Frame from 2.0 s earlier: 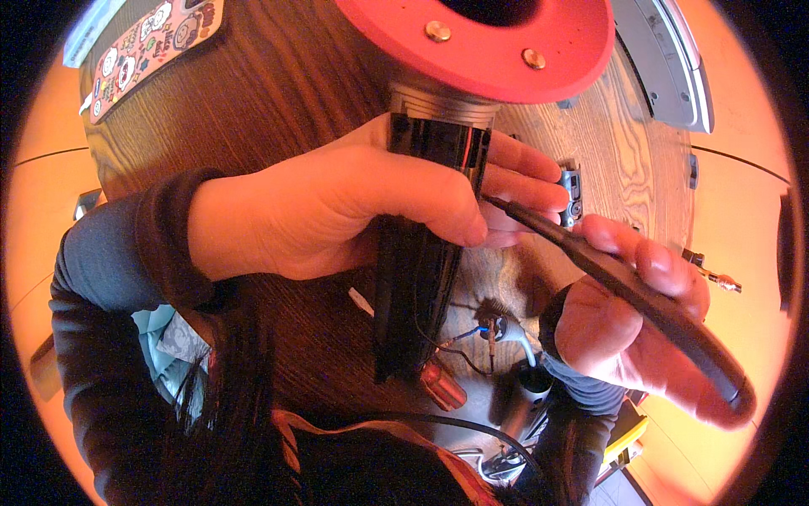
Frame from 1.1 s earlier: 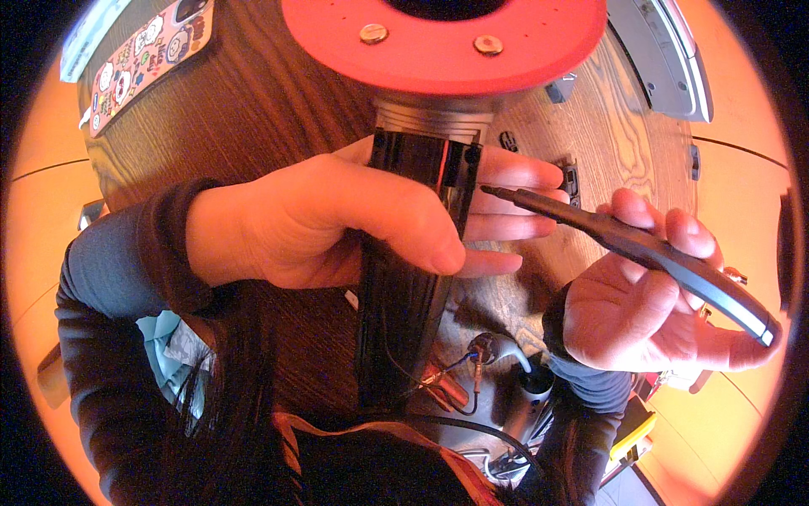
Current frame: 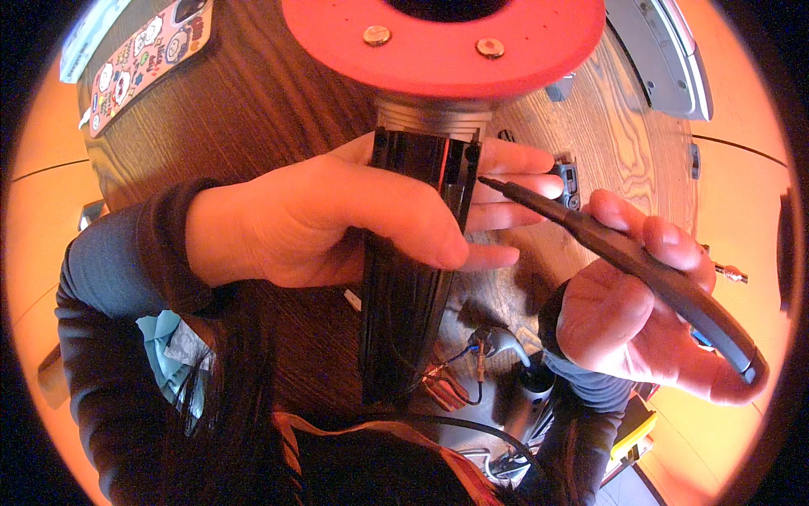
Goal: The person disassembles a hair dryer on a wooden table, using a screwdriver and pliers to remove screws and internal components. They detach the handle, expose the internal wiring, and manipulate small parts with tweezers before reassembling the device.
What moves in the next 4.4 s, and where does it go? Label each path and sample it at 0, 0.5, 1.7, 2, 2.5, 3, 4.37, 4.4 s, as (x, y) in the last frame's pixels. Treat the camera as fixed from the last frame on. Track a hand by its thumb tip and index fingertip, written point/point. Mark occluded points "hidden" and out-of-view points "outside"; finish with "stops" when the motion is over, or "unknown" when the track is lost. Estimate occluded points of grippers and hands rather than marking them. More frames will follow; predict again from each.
dark grey precision screwdriver: (638, 263) (629, 263) (641, 243) (640, 245) (638, 254) (633, 265) (526, 206) (525, 206)
left hand: (466, 263)/(538, 170) (462, 267)/(518, 167) (470, 250)/(531, 153) (465, 272)/(522, 162) (469, 256)/(534, 171) (470, 267)/(523, 167) (466, 264)/(512, 157) (468, 263)/(509, 155)
right hand: (649, 272)/(733, 261) (644, 273)/(728, 261) (649, 269)/(729, 253) (651, 276)/(730, 260) (650, 277)/(727, 257) (641, 278)/(721, 259) (496, 201)/(500, 168) (495, 202)/(497, 169)

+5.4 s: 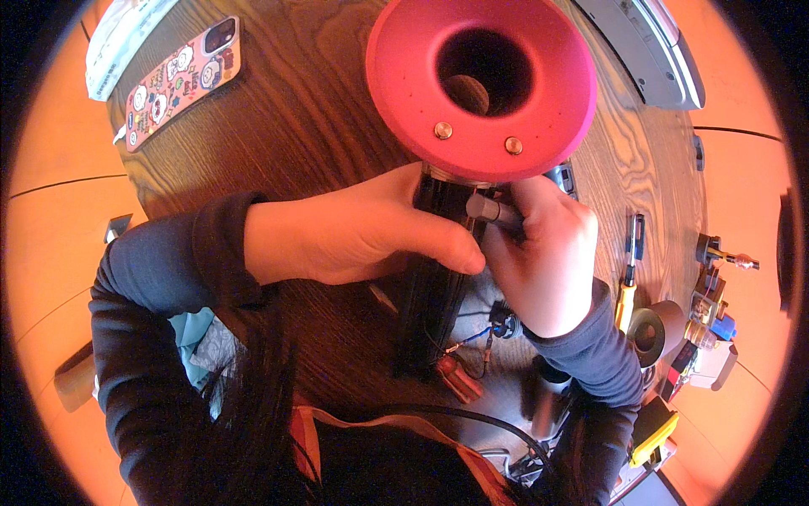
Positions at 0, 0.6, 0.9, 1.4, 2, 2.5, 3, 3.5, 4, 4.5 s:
pink and grey hair dryer: (461, 171) (460, 173) (446, 146) (440, 142) (428, 140) (411, 130) (413, 128) stops
dark grey precision screwdriver: (501, 214) (493, 232) (574, 214) (558, 205) (577, 240) (670, 236) (658, 257) (646, 248) (635, 253) (636, 192)
tiny silver screw: hidden hidden hidden (498, 201) (489, 198) (478, 176) (482, 179) (478, 178) (481, 177) (488, 169)
left hand: (486, 272)/(528, 187) (492, 278)/(517, 156) (495, 227)/(518, 169) (485, 209)/(497, 204) (467, 190)/(479, 196) (447, 161)/(472, 172) (454, 165)/(476, 183) (453, 167)/(473, 179) (452, 171)/(472, 178) (462, 170)/(480, 174)
right hand: (485, 224)/(492, 169) (499, 224)/(490, 176) (526, 195)/(529, 174) (516, 212)/(517, 202) (534, 222)/(519, 192) (744, 219)/(749, 138) (752, 338)/(777, 286) (736, 330)/(776, 307) (708, 328)/(768, 336) (701, 242)/(769, 207)

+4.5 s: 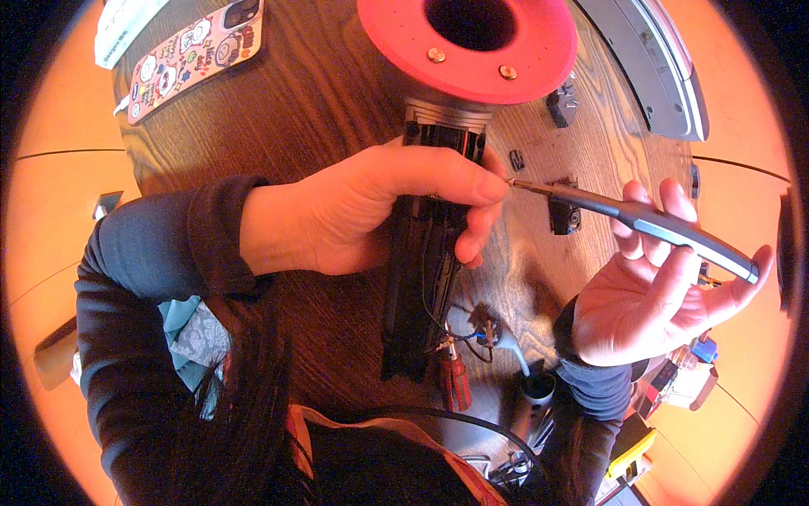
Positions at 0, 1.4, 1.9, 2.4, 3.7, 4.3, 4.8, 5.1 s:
pink and grey hair dryer: (446, 133) (478, 165) (478, 165) (477, 168) (478, 167) (478, 166) (480, 169) (472, 122)
dark grey precision screwdriver: (642, 218) (640, 307) (633, 307) (631, 306) (641, 294) (629, 305) (637, 303) (640, 251)
tiny silver screw: (511, 182) (502, 206) (503, 200) (506, 203) hidden hidden hidden hidden
left hand: (488, 181)/(499, 186) (517, 271)/(502, 248) (516, 271)/(499, 256) (502, 277)/(495, 257) (515, 266)/(496, 270) (506, 266)/(498, 258) (512, 273)/(499, 269) (502, 230)/(492, 201)
right hand: (699, 269)/(763, 242) (665, 326)/(730, 301) (638, 320)/(703, 271) (615, 325)/(657, 254) (635, 302)/(693, 257) (615, 301)/(678, 262) (625, 323)/(692, 297) (652, 314)/(712, 302)

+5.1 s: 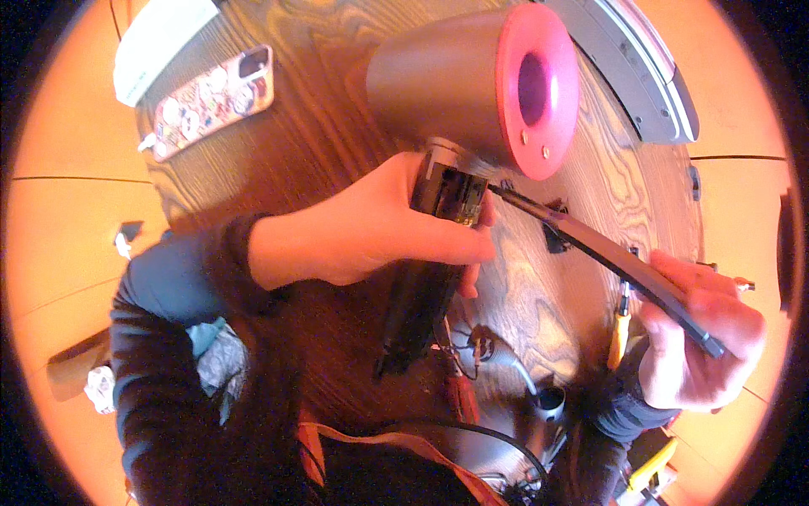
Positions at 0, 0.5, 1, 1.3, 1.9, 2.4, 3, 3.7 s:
pink and grey hair dryer: (458, 158) (423, 120) (424, 123) (424, 128) (425, 131) (426, 128) (428, 128) (425, 136)
dark grey precision screwdriver: (613, 257) (546, 213) (531, 208) (539, 203) (529, 211) (509, 205) (534, 219) (538, 230)
left hand: (489, 252)/(482, 227) (446, 199)/(443, 169) (448, 192)/(455, 157) (442, 195)/(436, 180) (441, 202)/(439, 171) (446, 199)/(441, 167) (447, 197)/(447, 166) (449, 210)/(451, 172)
right hand: (632, 314)/(691, 295) (562, 240)/(570, 203) (558, 241)/(556, 221) (549, 212)/(546, 205) (537, 227)/(520, 203) (538, 247)/(530, 205) (548, 249)/(527, 210) (541, 260)/(521, 217)

